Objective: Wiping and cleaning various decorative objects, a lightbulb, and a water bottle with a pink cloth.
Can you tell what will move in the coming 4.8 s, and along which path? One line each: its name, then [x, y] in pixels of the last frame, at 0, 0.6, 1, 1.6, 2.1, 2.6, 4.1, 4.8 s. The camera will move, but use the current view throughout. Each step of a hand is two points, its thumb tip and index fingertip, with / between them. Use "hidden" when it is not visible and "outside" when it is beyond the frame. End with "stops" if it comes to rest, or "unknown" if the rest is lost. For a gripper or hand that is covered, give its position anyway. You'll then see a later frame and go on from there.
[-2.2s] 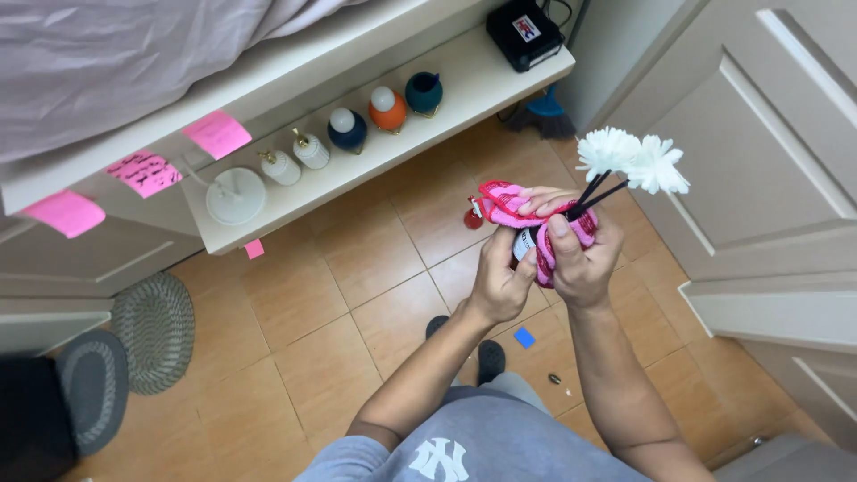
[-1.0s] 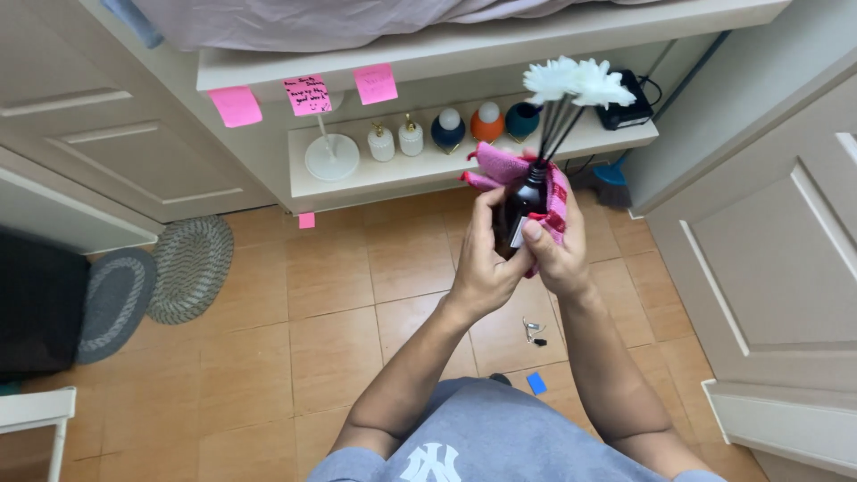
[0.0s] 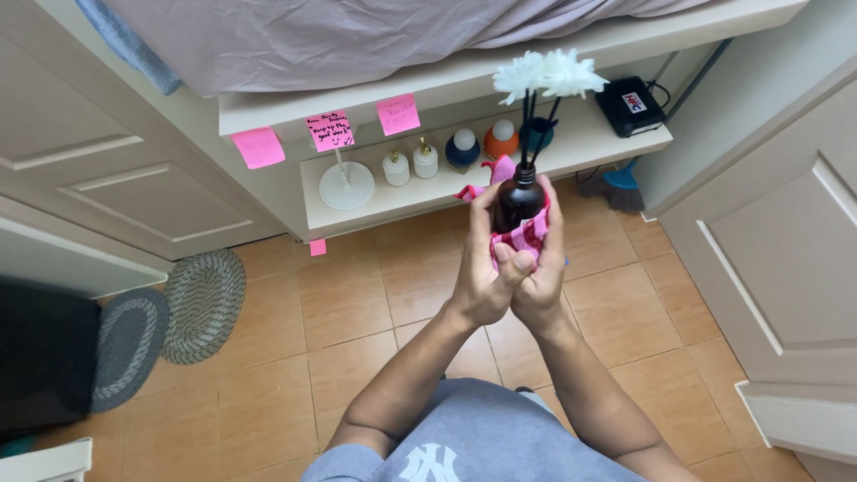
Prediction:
pink striped cloth: [520, 233] [625, 300] [643, 281] [548, 255] [569, 278] [617, 300] [528, 306] [619, 319]
brown diffuser bottle with white flowers: [520, 209] [612, 257] [622, 268] [524, 249] [554, 257] [604, 275] [516, 256] [587, 284]
left hand: [534, 258]/[509, 184] [582, 255]/[605, 232] [595, 280]/[607, 238] [522, 268]/[530, 221] [520, 266]/[550, 228] [615, 300]/[601, 238] [543, 277]/[508, 215] [601, 322]/[568, 253]
right hand: [499, 244]/[542, 183] [644, 311]/[658, 246] [657, 273]/[603, 227] [547, 214]/[528, 209] [545, 294]/[539, 237] [606, 304]/[586, 246] [545, 292]/[522, 244] [632, 332]/[619, 296]

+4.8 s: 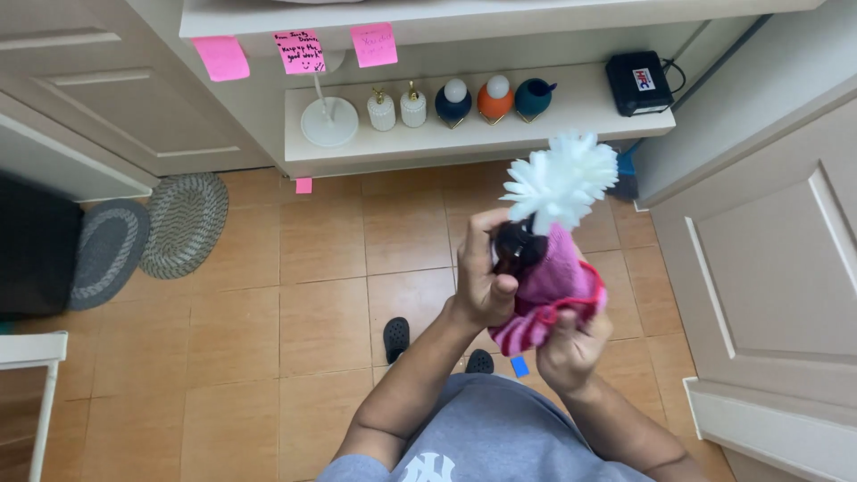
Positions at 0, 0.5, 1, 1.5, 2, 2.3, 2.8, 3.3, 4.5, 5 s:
pink striped cloth: [552, 292] [492, 234] [453, 251] [536, 263] [547, 285] [515, 326] [509, 339] [507, 340] [469, 368] [496, 381]
brown diffuser bottle with white flowers: [516, 249] [471, 221] [434, 184] [540, 215] [591, 141] [592, 113] hidden hidden hidden hidden
left hand: [515, 288]/[508, 215] [473, 261]/[470, 192] [453, 202]/[434, 153] [550, 226]/[554, 191] [602, 152]/[590, 139] [599, 120]/[589, 106] [566, 121]/[563, 122] [561, 125]/[558, 127] [461, 347]/[461, 349] [487, 379]/[480, 378]
right hand: [559, 306]/[558, 270] [473, 237]/[478, 183] [469, 206]/[462, 183] [562, 213]/[551, 201] [557, 271]/[550, 273] [521, 311]/[515, 318] [510, 323]/[505, 330] [508, 324]/[503, 333] [486, 356]/[483, 362] [533, 373]/[527, 373]

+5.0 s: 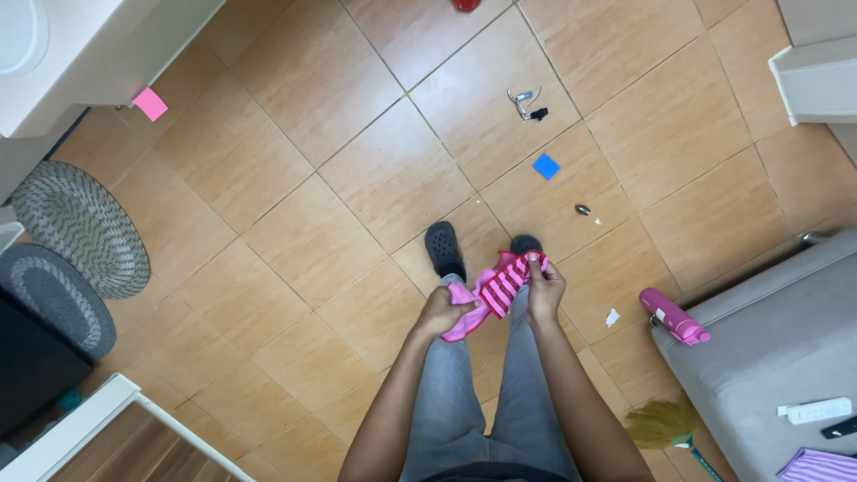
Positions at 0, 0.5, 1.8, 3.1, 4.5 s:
pink striped cloth: [490, 292] [481, 200] [486, 183] [412, 202] [260, 362]
metal cuticle nipper: [518, 106] [518, 106] [518, 106] [435, 151] [240, 355]
silver nail clipper: [525, 96] [525, 96] [472, 171] [420, 197] hidden
small black clipper: [538, 114] [538, 114] [508, 184] hidden outside
left hand: [477, 301]/[470, 300] [481, 215]/[479, 209] [484, 184]/[483, 175] [392, 222]/[405, 206] [239, 354]/[240, 327]
right hand: [534, 255]/[527, 256] [530, 172]/[540, 157] [516, 180]/[512, 174] [446, 155]/[446, 152] [226, 447]/[167, 416]

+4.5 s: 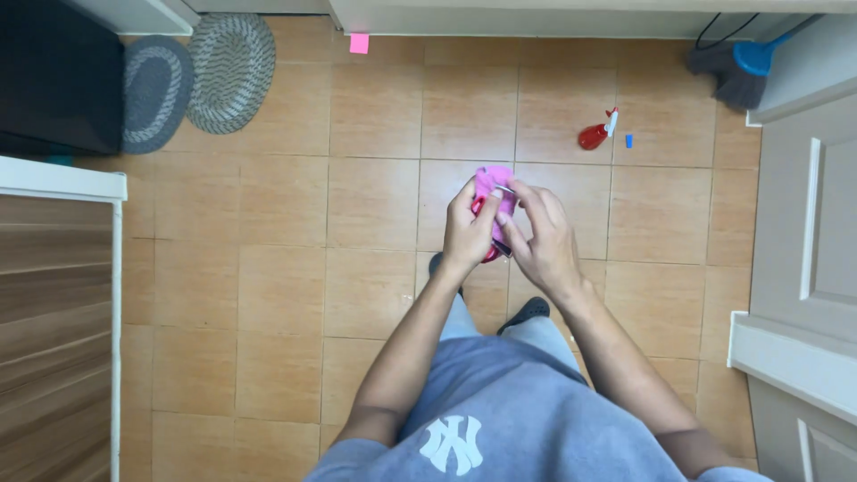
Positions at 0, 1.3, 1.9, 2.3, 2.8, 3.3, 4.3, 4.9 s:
pink striped cloth: [494, 204] [392, 199] [297, 160] [258, 165] [282, 157] [291, 177] [257, 135] [295, 103]
metal cuticle nipper: [505, 190] [444, 212] [305, 153] outside outside outside outside outside
silver nail clipper: hidden [407, 223] [307, 158] [327, 2] outside outside outside outside
small black clipper: [501, 249] [417, 252] [355, 96] [318, 4] outside stops
left hand: [496, 191]/[501, 181] [350, 191]/[381, 169] [274, 142]/[293, 137] [234, 152]/[252, 149] [258, 148]/[275, 149] [271, 167]/[286, 171] [239, 129]/[251, 130] [283, 96]/[291, 98]
right hand: [500, 215]/[517, 178] [422, 227]/[432, 208] [302, 173]/[306, 166] [334, 7]/[335, 5] outside outside [349, 138]/[369, 124] [347, 70]/[370, 60]

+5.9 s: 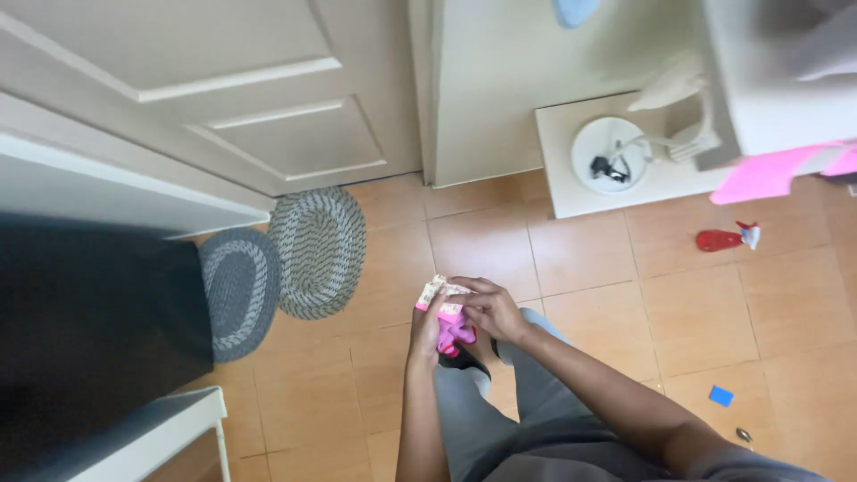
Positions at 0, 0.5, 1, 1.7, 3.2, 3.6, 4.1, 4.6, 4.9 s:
pink striped cloth: [453, 331] [694, 366] [787, 325] [755, 361] outside outside outside outside [825, 465]
pink sticky note pad with patterned back: [441, 296] [725, 301] [852, 118] outside hidden hidden hidden hidden hidden
left hand: [438, 290]/[450, 286] [685, 318]/[688, 303] [768, 286]/[770, 284] [741, 331]/[739, 326] outside outside outside outside [815, 481]/[824, 466]
right hand: [469, 306]/[449, 297] [753, 291]/[744, 252] outside outside outside outside outside [819, 440]/[810, 441] [741, 422]/[753, 406]

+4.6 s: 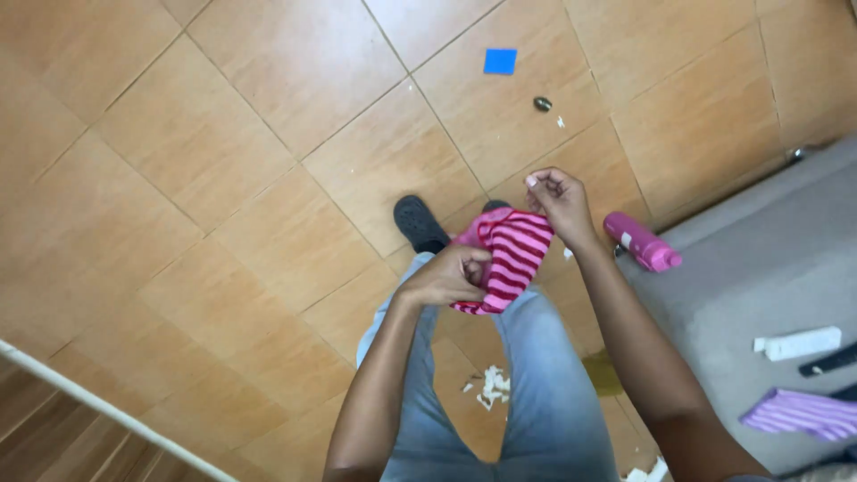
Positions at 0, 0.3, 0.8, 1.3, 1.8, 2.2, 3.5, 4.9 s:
pink striped cloth: [506, 257] [517, 223] [462, 248] [509, 469] hidden hidden hidden hidden
small dark metallic bulb: [542, 103] [542, 103] [503, 202] outside hidden hidden hidden hidden
left hand: [486, 299]/[489, 286] [497, 254]/[512, 226] [445, 238]/[463, 230] [508, 471]/[533, 453] unknown
right hand: [531, 180]/[528, 184] [539, 160]/[553, 129] [504, 207]/[508, 196] outside unknown

